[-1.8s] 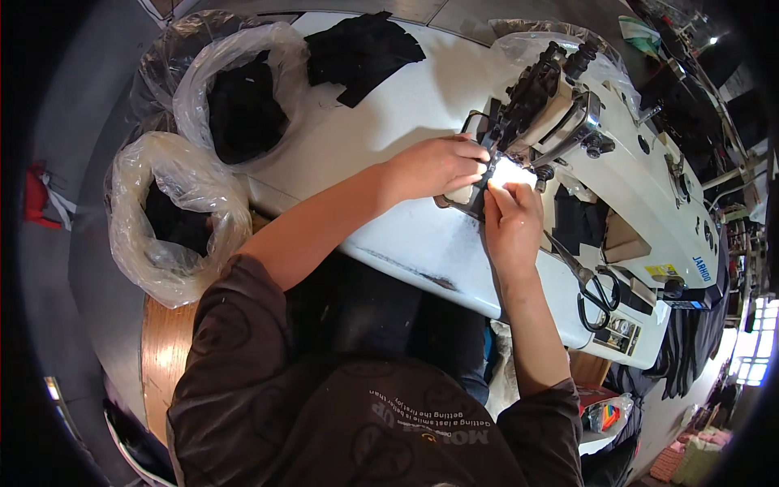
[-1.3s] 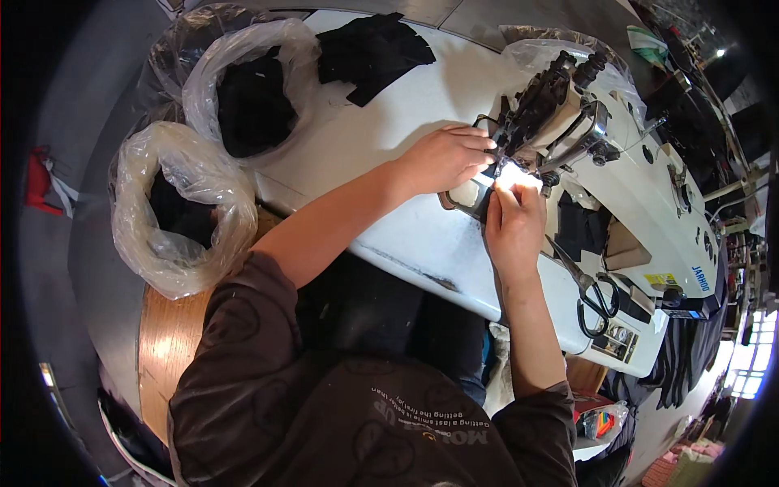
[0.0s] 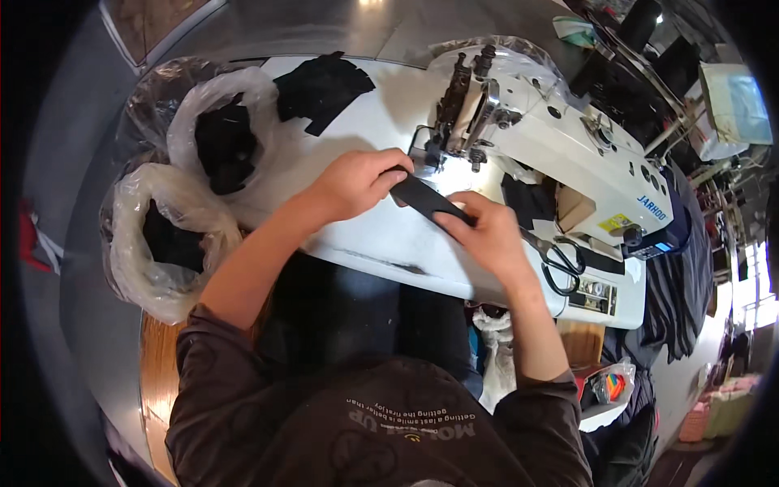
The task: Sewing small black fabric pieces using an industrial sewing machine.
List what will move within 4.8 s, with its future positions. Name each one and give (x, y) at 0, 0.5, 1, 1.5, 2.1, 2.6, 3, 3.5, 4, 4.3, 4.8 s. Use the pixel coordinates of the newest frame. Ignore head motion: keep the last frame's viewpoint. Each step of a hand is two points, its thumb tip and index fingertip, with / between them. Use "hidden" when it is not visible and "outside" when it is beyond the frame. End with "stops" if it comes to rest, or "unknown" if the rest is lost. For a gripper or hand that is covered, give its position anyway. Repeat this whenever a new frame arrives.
black fabric strap: (430, 201) (452, 207) (446, 193) (440, 196) (443, 193) (444, 188) (444, 186) (447, 176) (448, 171) (449, 170) (438, 184)
small black fabric tab: hidden (515, 193) (458, 221) (435, 192) (439, 198) (437, 189) (437, 188) hidden hidden hidden hidden
left hand: (404, 184)/(410, 177) (455, 241)/(459, 215) (430, 219)/(449, 210) (411, 200)/(424, 188) (423, 219)/(429, 197) (413, 198)/(427, 190) (412, 199)/(426, 190) (411, 190)/(426, 179) (416, 183)/(430, 171) (416, 182)/(432, 171) (417, 197)/(429, 190)
right hand: (441, 217)/(450, 200) (517, 198)/(528, 191) (461, 216)/(453, 207) (448, 212)/(446, 195) (449, 212)/(446, 193) (448, 208)/(445, 189) (447, 206)/(444, 189) (447, 197)/(447, 179) (449, 197)/(454, 176) (455, 194)/(457, 174) (454, 203)/(447, 190)

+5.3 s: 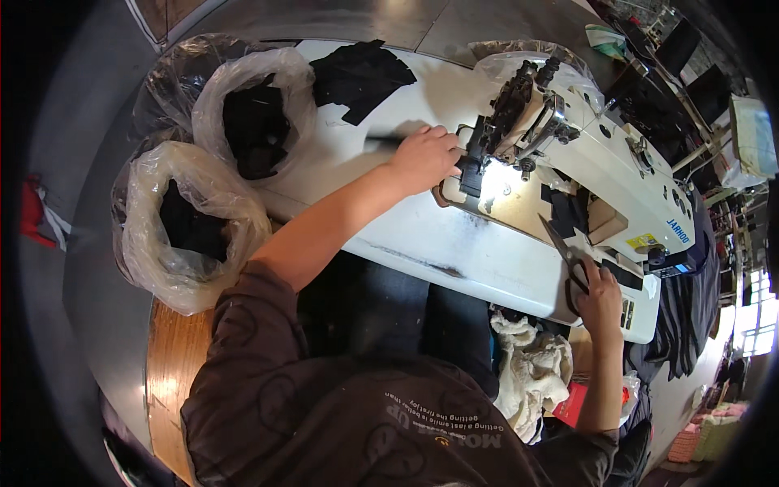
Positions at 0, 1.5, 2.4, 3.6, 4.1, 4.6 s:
black-handled scissors: (570, 259) (548, 249) (570, 260) stops
black fabric strap: (402, 144) (367, 9) hidden hidden hidden hidden
left hand: (449, 170)/(451, 157) (369, 33)/(373, 18) (460, 186)/(461, 182) (468, 182)/(462, 180) (451, 190)/(461, 184) (448, 190)/(463, 183)
right hand: (590, 294)/(593, 260) (548, 280)/(554, 262) (480, 208)/(481, 197) (481, 202)/(480, 190) (482, 201)/(482, 190) (489, 207)/(479, 190)

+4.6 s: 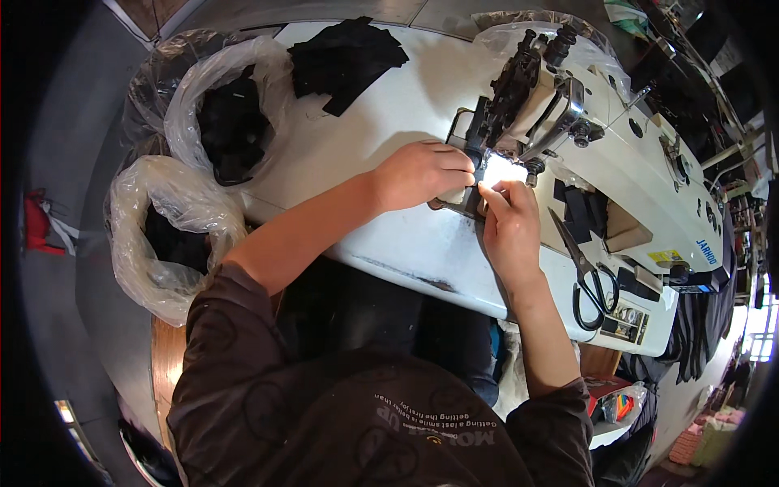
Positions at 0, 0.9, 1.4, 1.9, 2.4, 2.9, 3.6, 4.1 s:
black fabric strap: (477, 149) (468, 124) (427, 140) (429, 131) (442, 209) (458, 212) (479, 157) (483, 158)
left hand: (448, 185)/(465, 178) (452, 173)/(467, 167) (451, 184)/(466, 180) (453, 173)/(471, 166) (441, 188)/(461, 173) (456, 204)/(463, 177) (395, 252)/(382, 241) (211, 221)/(199, 214)
right hand: (495, 206)/(483, 187) (497, 196)/(487, 176) (495, 201)/(484, 181) (497, 197)/(487, 175) (492, 195)/(490, 179) (474, 204)/(484, 182) (489, 192)/(498, 174) (487, 189)/(500, 173)

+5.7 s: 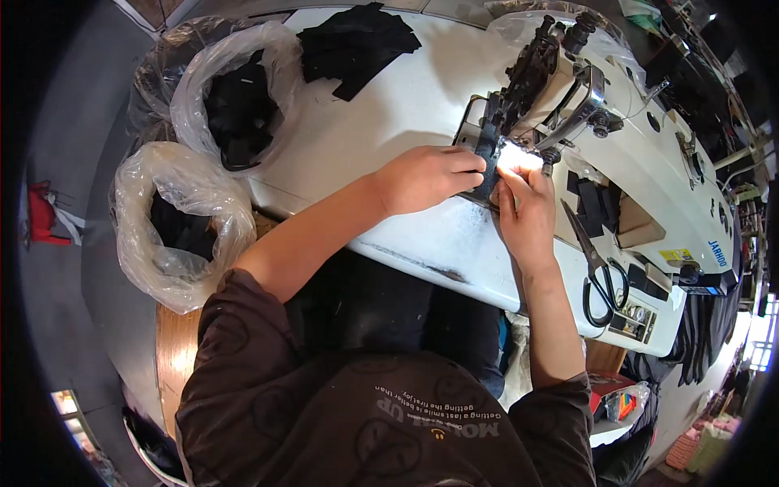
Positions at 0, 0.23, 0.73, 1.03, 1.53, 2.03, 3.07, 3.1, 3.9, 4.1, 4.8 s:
black fabric strap: (488, 152) (489, 144) (489, 141) (488, 142) (496, 122) stops
black fabric strap: hidden hidden hidden hidden hidden hidden (285, 33) (295, 38) (538, 219) (524, 210) (519, 210)
small black fabric tab: hidden hidden hidden hidden hidden hidden hidden hidden (591, 204) (558, 204) (497, 169)
left hand: (461, 186)/(472, 180) (461, 188)/(470, 184) (471, 194)/(473, 187) (472, 187)/(473, 179) (478, 155)/(484, 146) (343, 114)/(340, 105) (268, 44)/(272, 26) (296, 53)/(302, 34) (510, 205)/(520, 192) (527, 220)/(531, 184) (494, 175)/(496, 165)
right hand: (502, 186)/(501, 168) (493, 189)/(500, 170) (489, 191)/(494, 177) (490, 190)/(494, 177) (496, 185)/(497, 167) (505, 183)/(504, 170) (583, 198)/(599, 187) (583, 200)/(598, 188) (601, 202)/(609, 194) (575, 202)/(581, 194) (612, 202)/(618, 199)

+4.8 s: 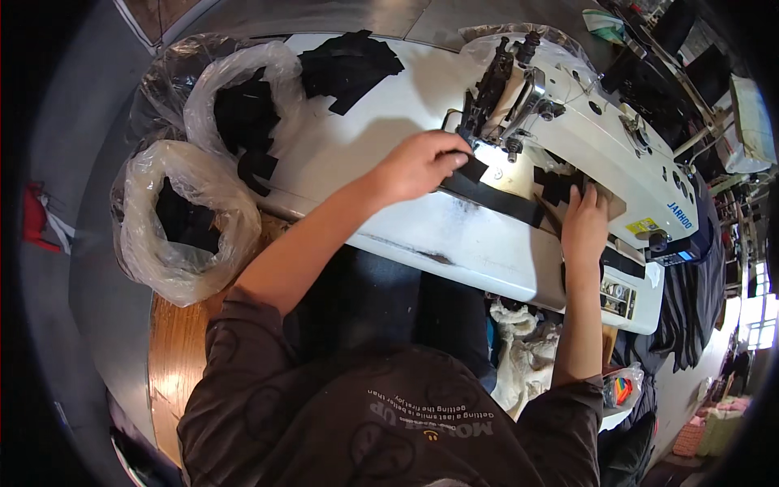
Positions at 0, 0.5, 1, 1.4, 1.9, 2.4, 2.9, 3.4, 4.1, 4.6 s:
black fabric strap: (469, 122) (469, 122) (469, 122) (469, 122) (469, 122) (469, 122) (469, 122) (469, 122) (469, 122) (435, 97)
black fabric strap: (492, 198) (467, 180) (469, 177) (469, 176) (471, 170) (470, 167) (475, 156) (474, 154) (463, 164) (460, 148)
small black fabric tab: (470, 166) (461, 157) (467, 184) (465, 183) (465, 174) (464, 173) hidden hidden hidden hidden
left hand: (467, 170)/(469, 163) (452, 168)/(454, 158) (452, 202)/(459, 183) (446, 197)/(456, 179) (441, 182)/(454, 174) (437, 181)/(454, 172) (439, 169)/(454, 161) (441, 166)/(458, 156) (445, 180)/(450, 171) (449, 149)/(453, 134)
right hand: (575, 188)/(580, 186) (477, 197)/(476, 180) (477, 199)/(476, 180) (477, 201)/(471, 179) (475, 195)/(472, 177) (475, 190)/(472, 171) (475, 184)/(477, 164) (475, 182)/(478, 158) (468, 198)/(467, 183) (577, 271)/(582, 248)

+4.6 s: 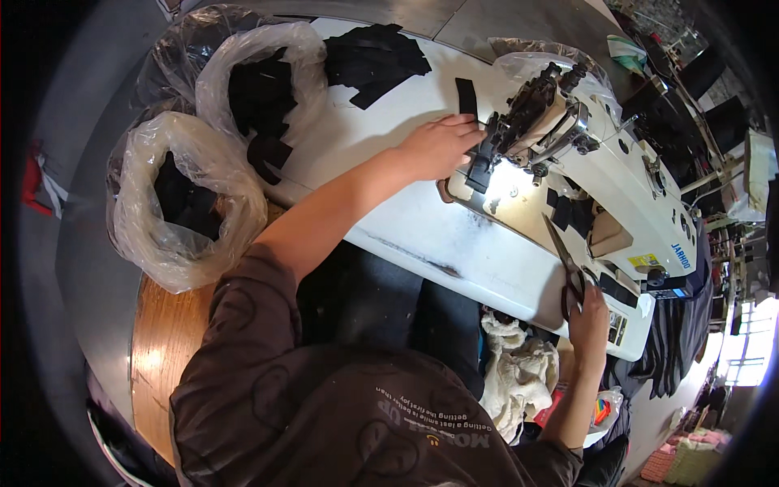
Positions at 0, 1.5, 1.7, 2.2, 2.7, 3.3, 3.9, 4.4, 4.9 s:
black fabric strap: (467, 107) (385, 57) hidden hidden hidden hidden hidden hidden hidden
black fabric strap: (482, 164) (482, 164) (482, 164) (485, 169) (491, 158) (492, 162) (491, 158) (490, 153) (493, 149)
left hand: (471, 161)/(477, 146) (409, 69)/(408, 53) (409, 66)/(411, 51) (467, 184)/(473, 180) (474, 184)/(475, 177) (476, 174)/(478, 173) (451, 186)/(469, 178) (453, 190)/(472, 180) (468, 170)/(479, 166)
right hand: (576, 298)/(584, 275) (570, 284)/(575, 263) (521, 244)/(520, 230) (483, 208)/(484, 192) (489, 188)/(494, 184) (492, 199)/(490, 183) stops

